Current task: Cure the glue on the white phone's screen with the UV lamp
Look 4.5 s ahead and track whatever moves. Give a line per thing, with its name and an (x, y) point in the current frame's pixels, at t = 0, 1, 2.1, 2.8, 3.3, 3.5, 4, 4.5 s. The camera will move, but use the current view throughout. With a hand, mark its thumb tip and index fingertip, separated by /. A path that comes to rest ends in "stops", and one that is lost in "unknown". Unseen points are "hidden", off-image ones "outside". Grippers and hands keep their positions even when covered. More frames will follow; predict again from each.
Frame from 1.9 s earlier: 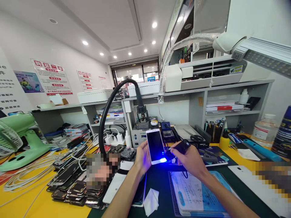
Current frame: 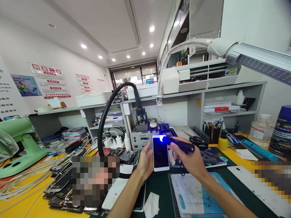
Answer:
white phone with rose-gold back: (161, 153) (154, 150) (156, 150) (161, 155) (160, 154) (159, 154) (154, 151) (152, 149)
black UV flashlight with strap: (180, 145) (178, 150) (171, 156) (176, 148) (182, 144) (182, 144) (178, 148) (176, 152)
left hand: (151, 142)/(164, 145) (145, 140)/(157, 141) (145, 140)/(158, 146) (151, 142)/(167, 148) (150, 142)/(163, 145) (150, 142)/(162, 145) (144, 140)/(158, 141) (142, 140)/(156, 140)
right hand: (172, 144)/(171, 138) (170, 149)/(170, 149) (164, 156)/(162, 154) (169, 148)/(167, 140) (174, 141)/(174, 136) (175, 141)/(174, 137) (171, 146)/(170, 146) (170, 150)/(168, 152)

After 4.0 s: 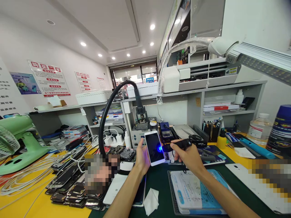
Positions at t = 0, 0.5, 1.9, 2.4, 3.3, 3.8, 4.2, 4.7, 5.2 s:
white phone with rose-gold back: (155, 148) (152, 146) (158, 153) (158, 154) (159, 155) (161, 155) (159, 155) (145, 156) (146, 158)
black UV flashlight with strap: (177, 146) (176, 149) (182, 141) (181, 143) (189, 147) (192, 146) (191, 144) (191, 147) (191, 153)
left hand: (145, 138)/(158, 139) (143, 138)/(156, 138) (156, 144)/(159, 143) unknown
right hand: (171, 143)/(170, 143) (170, 147)/(168, 149) (176, 137)/(175, 137) (176, 138)/(177, 145) (196, 132)/(187, 138) (202, 138)/(193, 149) (189, 138)/(186, 143) (184, 133)/(190, 144) (177, 141)/(188, 150)

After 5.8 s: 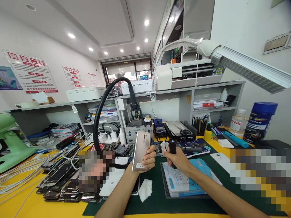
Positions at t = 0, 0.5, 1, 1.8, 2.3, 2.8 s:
white phone with rose-gold back: (141, 151) (136, 146) (139, 138) (140, 137) (131, 146) (137, 140)
black UV flashlight with strap: (173, 154) (177, 151) (158, 149) (156, 149) stops
left hand: (154, 147)/(147, 153) (143, 137)/(142, 146) (134, 133)/(134, 141) (135, 136)/(137, 138) (130, 133)/(134, 139) (135, 133)/(137, 139)
right hand: (162, 152)/(170, 157) (166, 143)/(172, 156) (149, 146)/(156, 153) (150, 150)/(155, 147) (160, 138)/(160, 137) (166, 140)/(165, 142)

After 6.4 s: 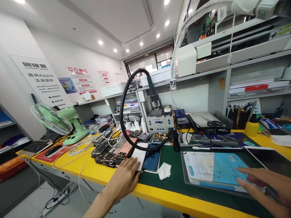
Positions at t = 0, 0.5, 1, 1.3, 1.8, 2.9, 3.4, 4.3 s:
blue phone with black screen: (152, 158) (152, 158) (151, 158) (149, 156) (173, 149) (190, 151) (178, 125) (156, 121)
left hand: (138, 172)/(141, 163) (150, 172)/(153, 164) (147, 169)/(152, 164) (140, 164)/(147, 159) (160, 152)/(160, 151) (177, 157)/(183, 171) (176, 115)/(192, 123) (149, 117)/(162, 116)

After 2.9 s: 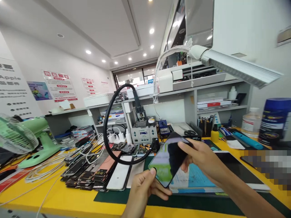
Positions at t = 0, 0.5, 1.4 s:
blue phone with black screen: (169, 159) (160, 135) (140, 130)
left hand: (157, 165)/(162, 179) (156, 126)/(170, 133) (133, 128)/(145, 126)
right hand: (177, 141)/(177, 150) (172, 119)/(172, 129) (197, 152)/(191, 146)

